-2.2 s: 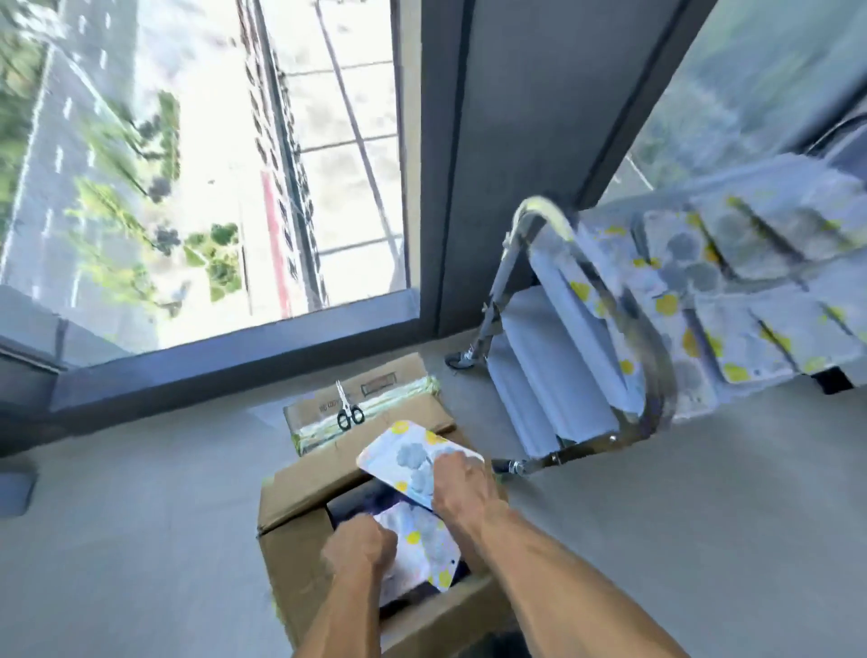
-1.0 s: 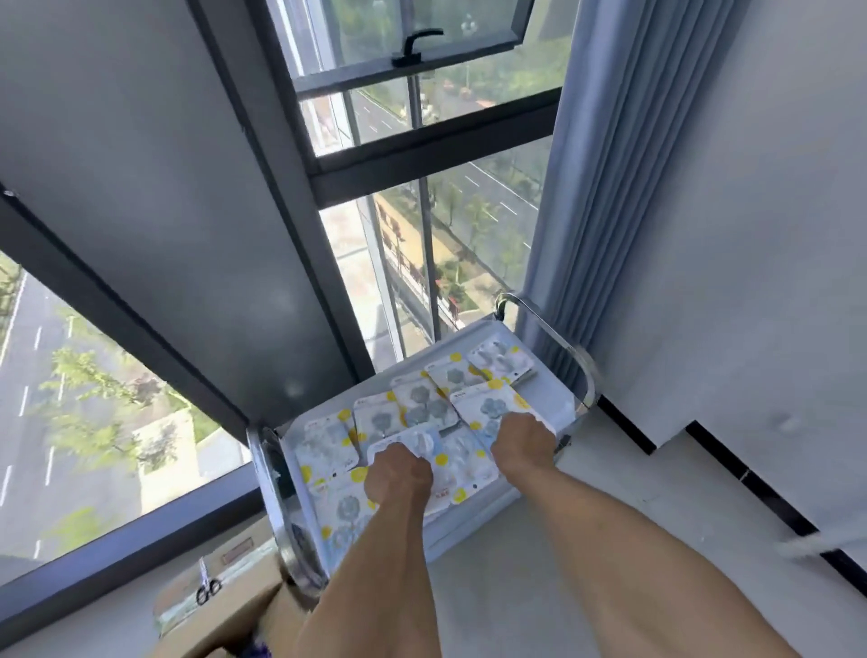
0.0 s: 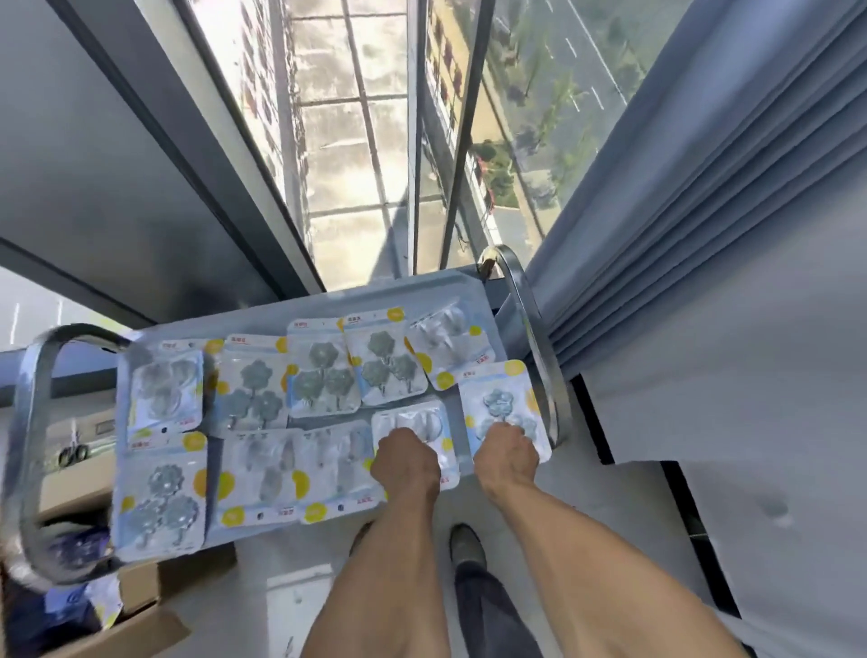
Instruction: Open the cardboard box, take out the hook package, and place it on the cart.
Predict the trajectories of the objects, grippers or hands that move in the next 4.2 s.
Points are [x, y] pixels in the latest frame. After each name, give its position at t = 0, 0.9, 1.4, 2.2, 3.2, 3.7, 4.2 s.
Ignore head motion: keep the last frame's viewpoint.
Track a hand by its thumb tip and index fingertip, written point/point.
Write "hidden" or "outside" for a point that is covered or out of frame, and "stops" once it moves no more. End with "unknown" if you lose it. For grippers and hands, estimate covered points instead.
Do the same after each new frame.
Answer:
blue flower hook package: [503, 410] [479, 418] [476, 430] stops
left hand: [411, 455]/[412, 453] [409, 439]/[393, 448] [254, 543]/[231, 520] outside [30, 601]/[29, 585] [50, 577]/[51, 560] [42, 576]/[42, 540]
right hand: [500, 443]/[497, 436] [477, 443]/[476, 435] [341, 501]/[348, 469] outside [70, 618]/[85, 596] [82, 599]/[98, 570] [89, 607]/[97, 573]

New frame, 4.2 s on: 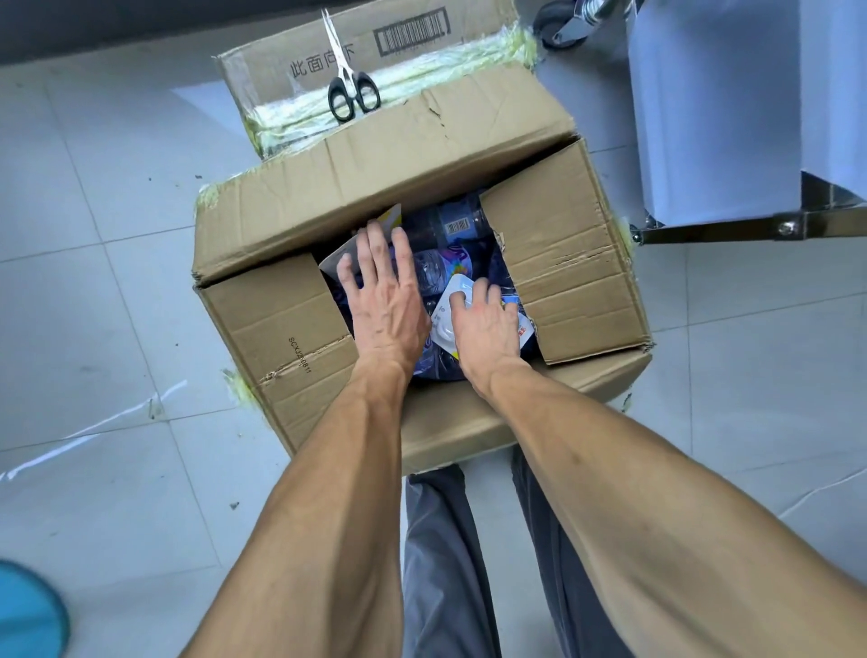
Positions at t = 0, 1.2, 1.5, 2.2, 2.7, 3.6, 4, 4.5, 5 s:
white hook package: [360, 246] [390, 295] [393, 297] [391, 315] hidden hidden outside hidden hidden
white hook package: [480, 316] [481, 315] [482, 315] [489, 333] hidden hidden hidden hidden hidden
left hand: [406, 293]/[387, 235] [414, 320]/[395, 333] [405, 311]/[381, 316] [386, 340]/[383, 359] unknown
right hand: [479, 343]/[466, 297] [482, 335]/[479, 320] [482, 330]/[478, 320] [514, 340]/[527, 319] unknown

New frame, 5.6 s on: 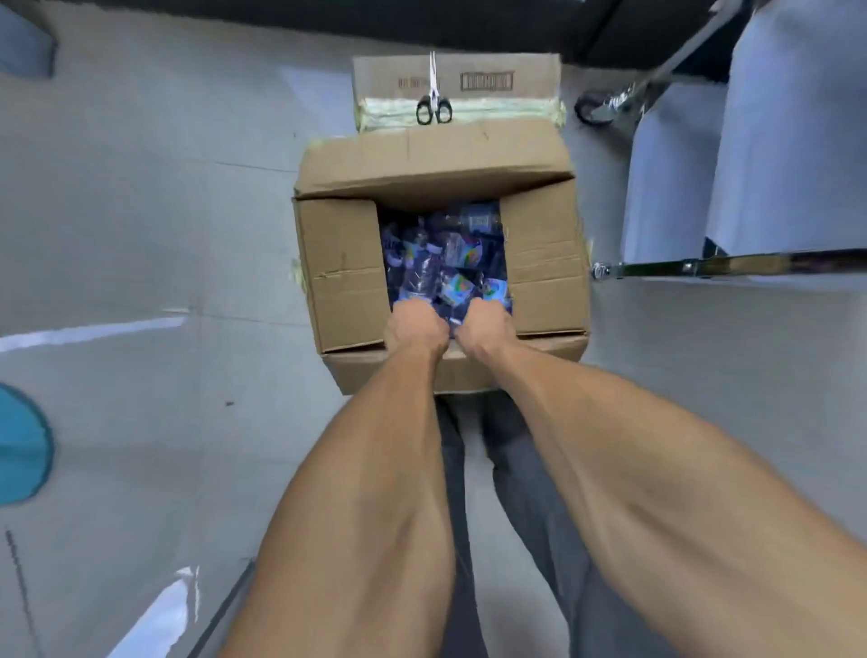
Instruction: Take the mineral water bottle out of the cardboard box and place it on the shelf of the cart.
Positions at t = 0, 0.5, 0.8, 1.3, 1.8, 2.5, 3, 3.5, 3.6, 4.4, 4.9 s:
white hook package: hidden hidden [352, 244] [352, 244] [352, 244] [348, 246] [382, 270] [389, 296] [384, 294] [382, 297] [411, 250]
grey hexagon hook package: hidden hidden [363, 248] [363, 248] [363, 248] [363, 239] [436, 264] [477, 273] [479, 275] [481, 278] [550, 243]
left hand: [431, 319]/[420, 318] [426, 316]/[405, 308] [418, 320]/[387, 307] [338, 312]/[297, 289] [370, 301]/[354, 266] [353, 264]/[349, 269] [411, 289]/[392, 288] [409, 293]/[398, 281] [393, 295]/[369, 284] [376, 289]/[367, 296] [422, 241]/[396, 243]
right hand: [465, 320]/[475, 314] [461, 313]/[481, 303] [468, 312]/[506, 283] [554, 285]/[600, 254] [514, 259]/[524, 245] [369, 243]/[386, 259] [470, 259]/[472, 247] [478, 290]/[485, 279] [481, 283]/[489, 278] [485, 287]/[489, 278] [555, 239]/[566, 230]

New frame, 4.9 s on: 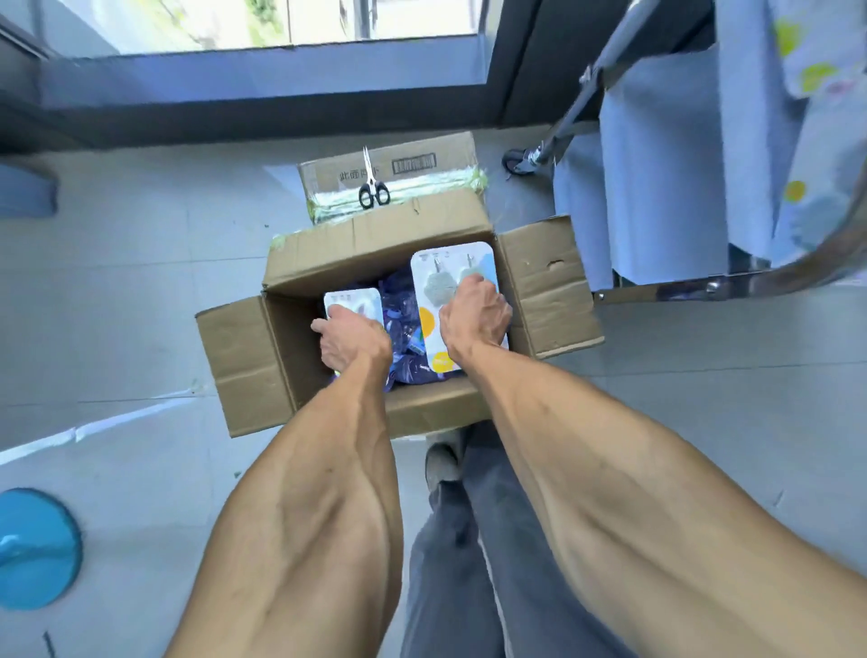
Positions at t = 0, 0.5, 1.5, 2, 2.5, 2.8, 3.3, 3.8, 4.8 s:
white hook package: [355, 323] [488, 403] outside outside outside outside outside outside hidden
grey hexagon hook package: [458, 304] [742, 433] outside outside outside outside outside hidden hidden
left hand: [359, 317]/[340, 321] [535, 391]/[488, 406] outside outside outside outside outside [373, 426]/[353, 414] [378, 375]/[371, 366]
right hand: [463, 300]/[472, 290] [784, 425]/[754, 405] outside outside outside outside outside [457, 407]/[465, 391] [445, 367]/[451, 360]

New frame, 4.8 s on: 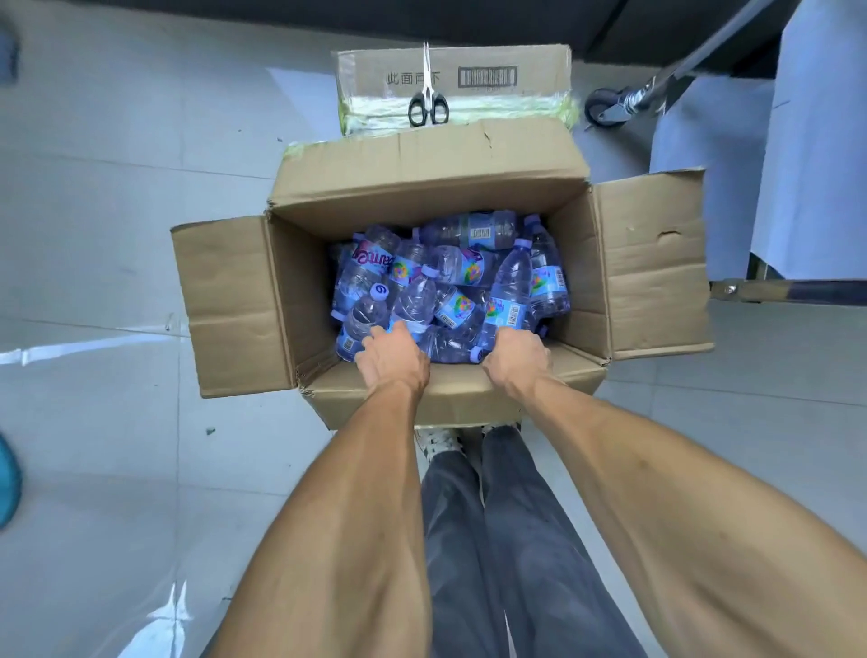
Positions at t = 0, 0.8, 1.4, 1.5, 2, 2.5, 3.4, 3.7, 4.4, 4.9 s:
Ganten mineral water bottle: [413, 307] [413, 307] [413, 307] [417, 305] [411, 308] [447, 301] [462, 307] [492, 320] [845, 493] outside
Ganten mineral water bottle: [508, 294] [508, 294] [508, 294] [509, 292] [510, 286] [502, 309] [518, 309] [552, 329] [862, 472] outside
left hand: [408, 349]/[398, 336] [459, 347]/[450, 336] [442, 329]/[427, 316] [435, 328]/[413, 310] [428, 330]/[394, 309] [459, 303]/[448, 305] [483, 298]/[502, 308] [521, 330]/[524, 326] outside outside
right hand: [495, 352]/[502, 344] [522, 361]/[528, 353] [519, 328]/[534, 315] [512, 321]/[528, 311] [488, 307]/[530, 305] [503, 285]/[502, 311] [521, 314]/[510, 317] [566, 345]/[550, 345] outside outside

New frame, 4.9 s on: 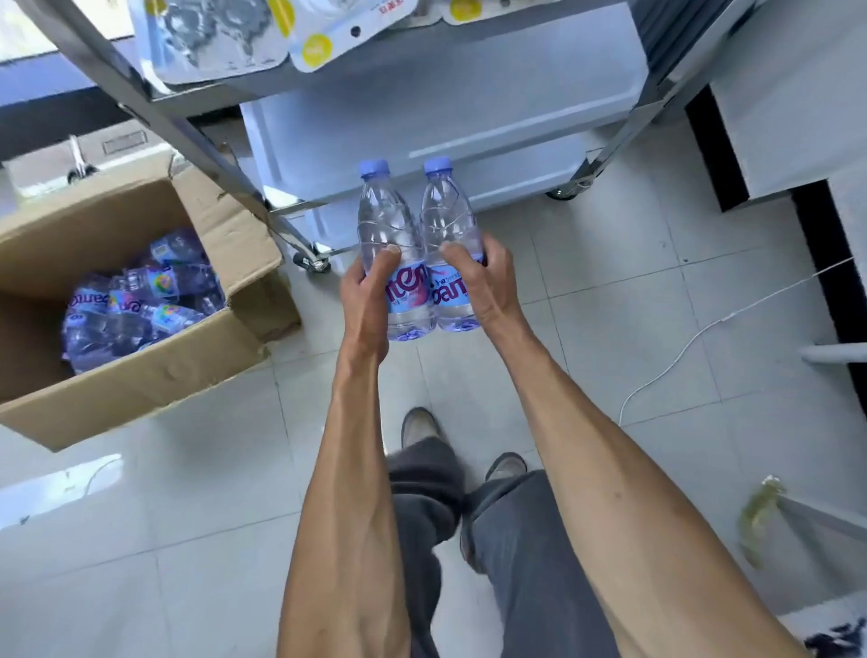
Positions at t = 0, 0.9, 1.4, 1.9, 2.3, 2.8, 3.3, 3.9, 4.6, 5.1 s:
Ganten mineral water bottle: [394, 254] [378, 183] [390, 222] [434, 255] [453, 296] [411, 267] [307, 139] [284, 96] [275, 61] [273, 68]
Ganten mineral water bottle: [452, 247] [427, 180] [448, 227] [502, 257] [510, 296] [471, 271] [373, 146] [336, 85] [324, 43] [312, 32]
left hand: [399, 255]/[404, 259] [381, 185]/[389, 183] [394, 225]/[391, 215] [439, 274]/[431, 251] [456, 306]/[457, 293] [415, 272]/[414, 264] [317, 143]/[299, 129] [301, 115]/[273, 86] [291, 81]/[275, 70] [292, 85]/[272, 69]
right hand: [442, 248]/[447, 254] [407, 180]/[421, 167] [434, 233]/[437, 214] [496, 273]/[497, 255] [508, 310]/[505, 286] [462, 277]/[466, 261] [364, 158]/[375, 134] [328, 102]/[346, 54] [316, 78]/[331, 37] [313, 70]/[327, 12]

